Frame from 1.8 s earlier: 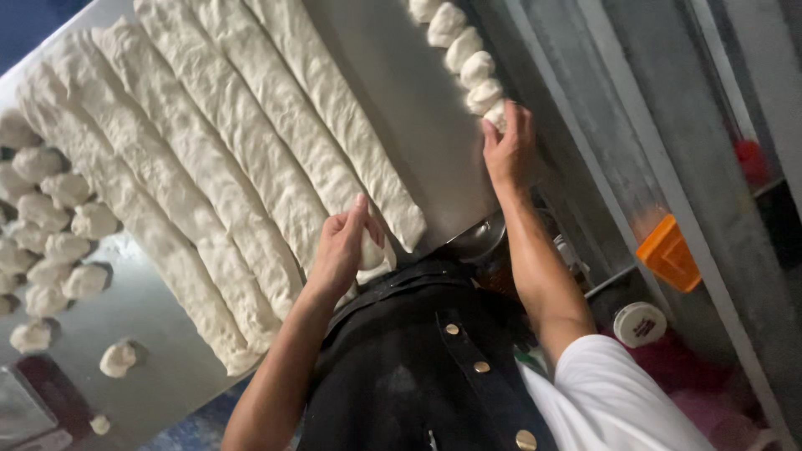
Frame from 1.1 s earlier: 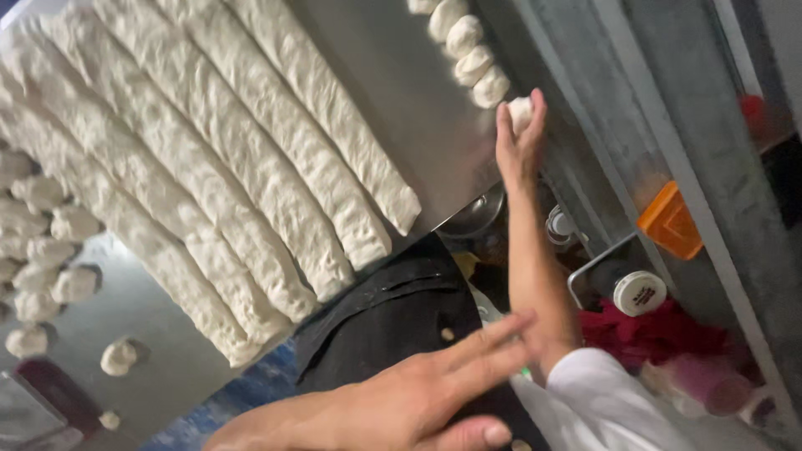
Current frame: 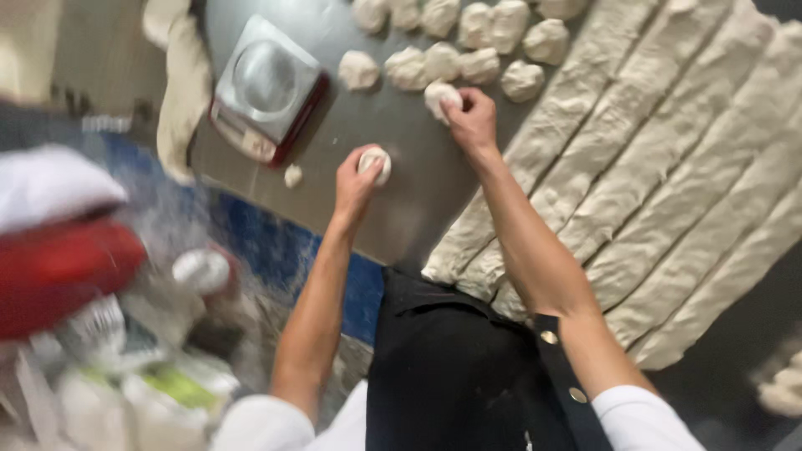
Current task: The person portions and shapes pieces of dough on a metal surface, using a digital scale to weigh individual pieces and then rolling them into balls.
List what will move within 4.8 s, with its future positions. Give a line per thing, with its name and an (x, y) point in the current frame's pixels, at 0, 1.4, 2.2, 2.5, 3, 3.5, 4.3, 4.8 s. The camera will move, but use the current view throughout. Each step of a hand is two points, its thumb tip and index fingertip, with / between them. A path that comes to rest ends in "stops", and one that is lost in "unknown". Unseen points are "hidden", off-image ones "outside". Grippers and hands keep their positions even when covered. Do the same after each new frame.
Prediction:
small dough ball: (441, 99) (783, 389) stops
small dough ball: (373, 164) (783, 404) (760, 398) (774, 403) (774, 413) stops
left hand: (380, 162)/(380, 149) (799, 403)/(785, 381) (740, 340)/(774, 359) (753, 349)/outside outside outside outside outside
right hand: (446, 102)/(455, 94) (778, 414)/(793, 405) (747, 372)/(779, 387) (757, 377)/(798, 394) outside outside (791, 310)/outside (787, 327)/outside

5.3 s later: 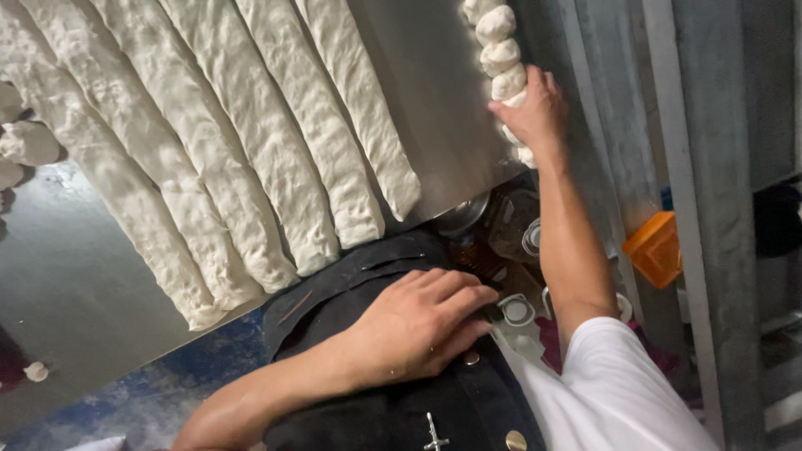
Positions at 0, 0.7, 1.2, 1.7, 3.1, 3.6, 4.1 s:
small dough ball: hidden hidden hidden hidden (140, 157) (296, 102) (315, 17)
small dough ball: hidden hidden hidden hidden (224, 95) outside outside
left hand: (484, 333)/(493, 297) (484, 323)/(490, 289) (473, 304)/(471, 277) (287, 250)/(286, 238) (121, 124)/(138, 133) (288, 59)/(309, 79) outside
right hand: (495, 99)/(527, 63) (503, 125)/(536, 96) (528, 159)/(559, 148) (357, 133)/(362, 95) (244, 80)/(243, 67) outside unknown

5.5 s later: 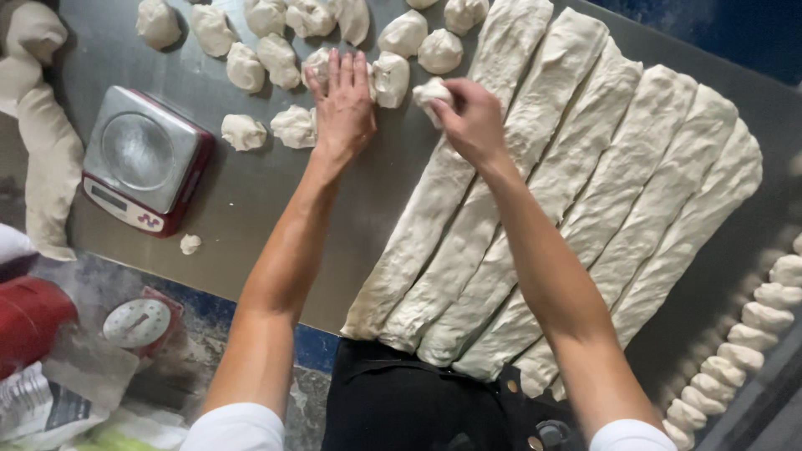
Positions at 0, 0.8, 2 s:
small dough ball: (432, 96) outside hidden
small dough ball: (321, 70) (574, 260) hidden
left hand: (366, 100)/(359, 53) (593, 260)/(588, 253) (540, 243)/(535, 227)
right hand: (436, 105)/(441, 92) (782, 298)/outside (714, 221)/(744, 208)

